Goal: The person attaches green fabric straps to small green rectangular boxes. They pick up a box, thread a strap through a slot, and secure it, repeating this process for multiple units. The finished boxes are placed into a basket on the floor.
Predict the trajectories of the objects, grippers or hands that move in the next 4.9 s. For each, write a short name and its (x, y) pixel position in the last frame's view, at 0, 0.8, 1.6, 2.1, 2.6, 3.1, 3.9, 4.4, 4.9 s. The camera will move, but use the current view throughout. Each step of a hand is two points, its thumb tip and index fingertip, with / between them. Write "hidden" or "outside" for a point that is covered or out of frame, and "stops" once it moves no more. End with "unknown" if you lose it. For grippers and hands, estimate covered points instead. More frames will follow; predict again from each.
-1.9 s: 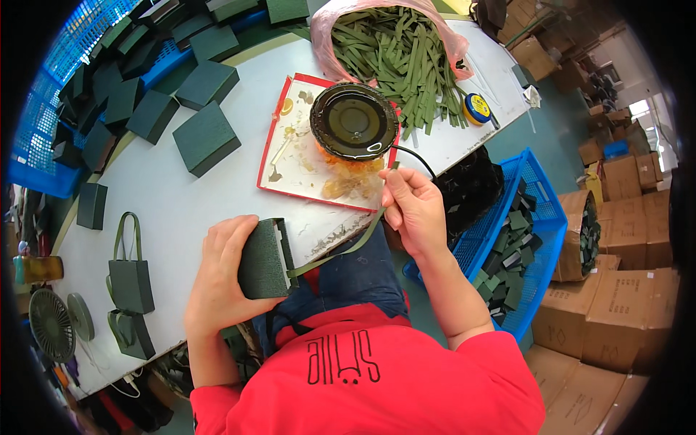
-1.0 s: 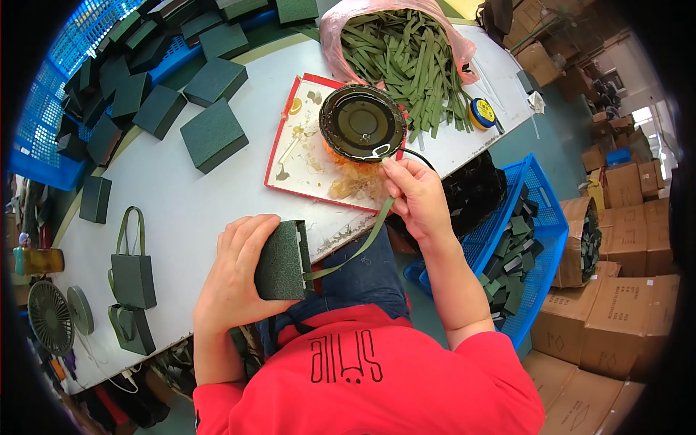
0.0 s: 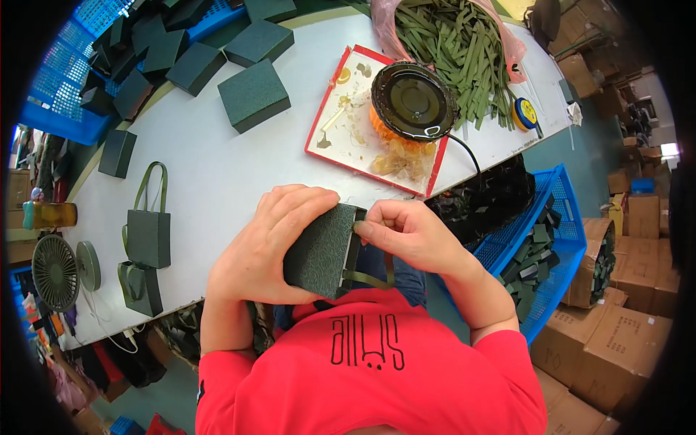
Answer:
small green box: (324, 250) (325, 251) (238, 213) (195, 193) (257, 204) stops
green fabric strap: (389, 281) (359, 271) (260, 124) (168, 191) (262, 204) stops
green fabric strap: hidden hidden hidden hidden hidden hidden (483, 129) (486, 146) (539, 148)
left hand: (323, 281)/(336, 199) (321, 281)/(337, 204) (231, 206)/(216, 172) (204, 206)/(189, 230) (265, 237)/(258, 182) (270, 235)/(261, 177) unknown
right hand: (359, 228)/(367, 244) (362, 224)/(358, 240) (470, 132)/(465, 124) (465, 123)/(469, 117) (490, 121)/(489, 110) (476, 114)/(480, 107) (483, 120)/(482, 113) (486, 117)/(482, 112) (546, 119)/(542, 107)

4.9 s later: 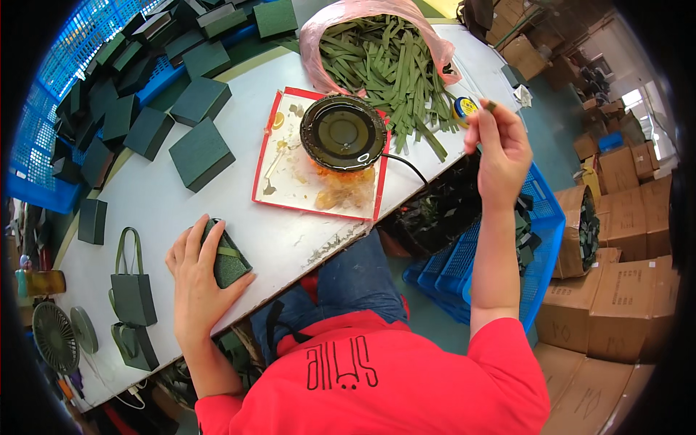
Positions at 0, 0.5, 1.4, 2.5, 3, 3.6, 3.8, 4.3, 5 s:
small green box: (226, 256) (228, 254) (229, 254) (269, 276) (282, 282) (266, 268) (261, 269) (231, 273) (277, 273)
green fabric strap: (228, 252) (229, 250) (230, 250) (269, 268) (283, 275) (261, 264) (254, 269) (222, 272) (274, 273)
green fabric strap: (478, 147) (378, 204) (372, 209) hidden hidden (314, 271) (324, 262) (322, 246) (340, 242)
left hand: (244, 279)/(220, 227) (245, 279)/(221, 226) (245, 277)/(221, 226) (286, 309)/(271, 224) (292, 309)/(292, 239) (289, 297)/(261, 219) (281, 304)/(254, 226) (256, 305)/(220, 232) (290, 309)/(279, 238)
right hand: (481, 115)/(475, 105) (384, 168)/(379, 172) (374, 165)/(379, 179) (300, 291)/(315, 292) (310, 295)/(316, 299) (310, 284)/(295, 289) (353, 237)/(332, 232) (399, 204)/(381, 193) (379, 176)/(373, 184)

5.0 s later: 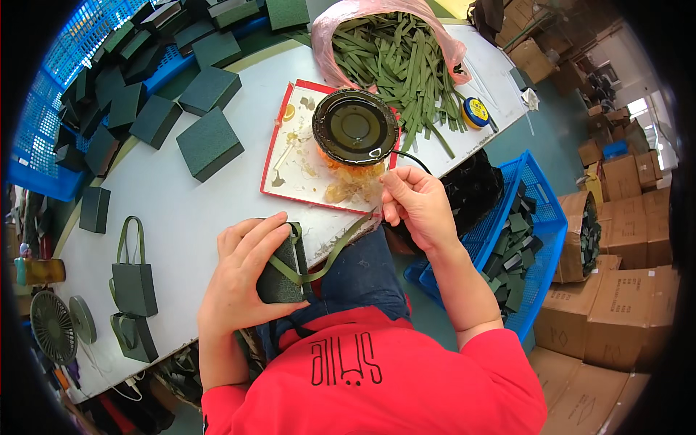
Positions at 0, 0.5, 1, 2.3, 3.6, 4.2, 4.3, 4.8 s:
small green box: (283, 265) (283, 265) (284, 266) (288, 280) (294, 274) (287, 269) (289, 271) (286, 279)
green fabric strap: (280, 265) (280, 265) (281, 264) (289, 274) (297, 271) (283, 265) (289, 266) (284, 272)
green fabric strap: (347, 236) (346, 232) (346, 234) (349, 298) (340, 278) (352, 266) (345, 273) (333, 293)
right hand: (388, 172)/(382, 180) (381, 163)/(379, 175) (378, 161)/(385, 177) (315, 250)/(331, 258) (316, 238)/(318, 243) (337, 220)/(329, 216) (326, 233)/(321, 225) (329, 277)/(325, 250)

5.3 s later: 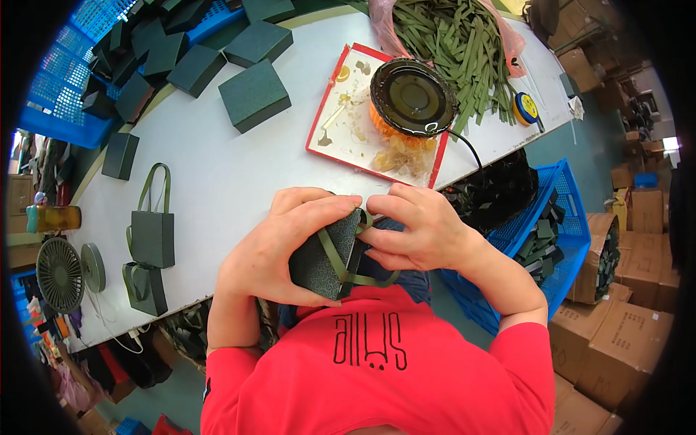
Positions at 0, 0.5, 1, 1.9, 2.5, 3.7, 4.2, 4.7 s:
small green box: (326, 254) (326, 249) (324, 249) (325, 245) (327, 246) (299, 223) (306, 227) (305, 231)
green fabric strap: (327, 244) (328, 242) (322, 239) (325, 236) (329, 238) (296, 217) (308, 222) (303, 223)
green fabric strap: (389, 281) (386, 265) (366, 267) (367, 259) (371, 259) (346, 233) (350, 241) (349, 227)
left hand: (333, 294)/(351, 204) (332, 289)/(349, 200) (334, 292)/(348, 196) (333, 285)/(346, 193) (335, 280)/(351, 198) (310, 259)/(303, 170) (319, 262)/(318, 178) (321, 263)/(314, 182)
right hand: (377, 249)/(366, 233) (375, 213)/(371, 219) (369, 218)/(370, 225) (370, 218)/(371, 218) (361, 222)/(362, 222) (402, 235)/(396, 215) (347, 250)/(352, 239) (348, 260)/(343, 248)

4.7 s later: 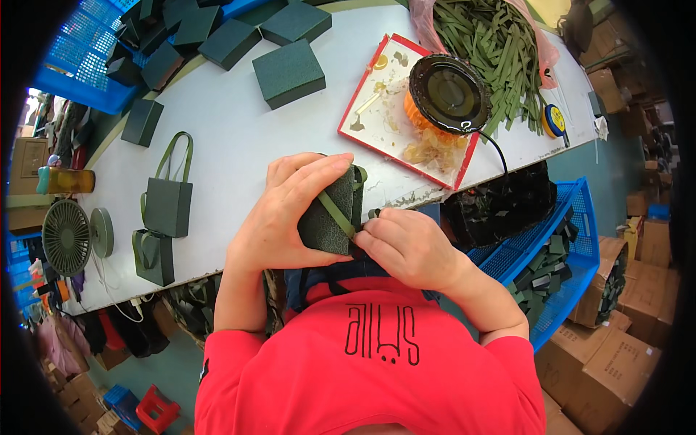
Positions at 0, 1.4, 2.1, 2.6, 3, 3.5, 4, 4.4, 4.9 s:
small green box: (329, 213) (331, 212) (288, 185) (273, 174) (266, 176) stops
green fabric strap: (329, 204) (330, 201) (275, 180) (269, 166) (321, 129) stops
green fabric strap: (374, 214) (373, 225) (558, 185) hidden hidden hidden hidden hidden hidden
left hand: (341, 248)/(346, 164) (336, 250)/(345, 155) (304, 216)/(272, 135) (281, 199)/(266, 133) (297, 190)/(298, 176) (458, 242)/(458, 232) (456, 231)/(444, 223) (456, 238)/(447, 232) (463, 239)/(452, 231)
right hand: (369, 247)/(366, 234) (353, 224)/(354, 225) (625, 217)/(598, 196) (537, 197)/(539, 195) (548, 206)/(535, 210) (467, 204)/(449, 199) (456, 203)/(439, 196) (456, 208)/(456, 213) (445, 207)/(435, 219)

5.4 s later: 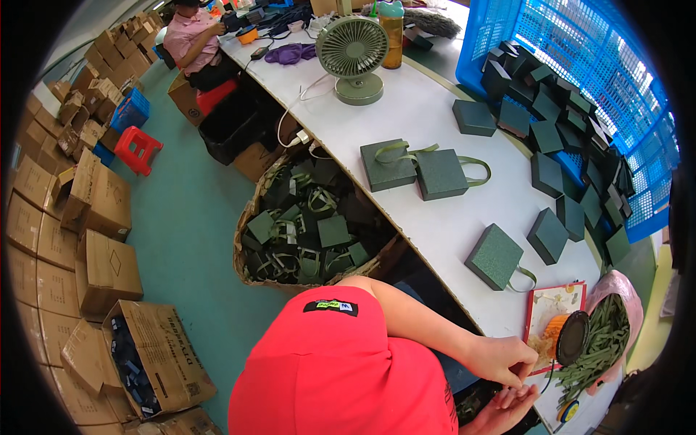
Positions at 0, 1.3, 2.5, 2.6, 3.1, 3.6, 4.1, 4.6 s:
left hand: (515, 387)/(516, 376) (483, 404)/(491, 402) (490, 390)/(504, 388) (489, 388)/(502, 387) (486, 393)/(499, 393) (478, 392)/(487, 392) (486, 394)/(492, 394) (484, 390)/(493, 388)
right hand: (537, 393)/(529, 390) (490, 396)/(477, 394) (494, 388)/(481, 388) (494, 389)/(481, 388) (484, 394)/(477, 392) (474, 392)/(469, 392) (478, 399)/(469, 394) (478, 399)/(469, 397)

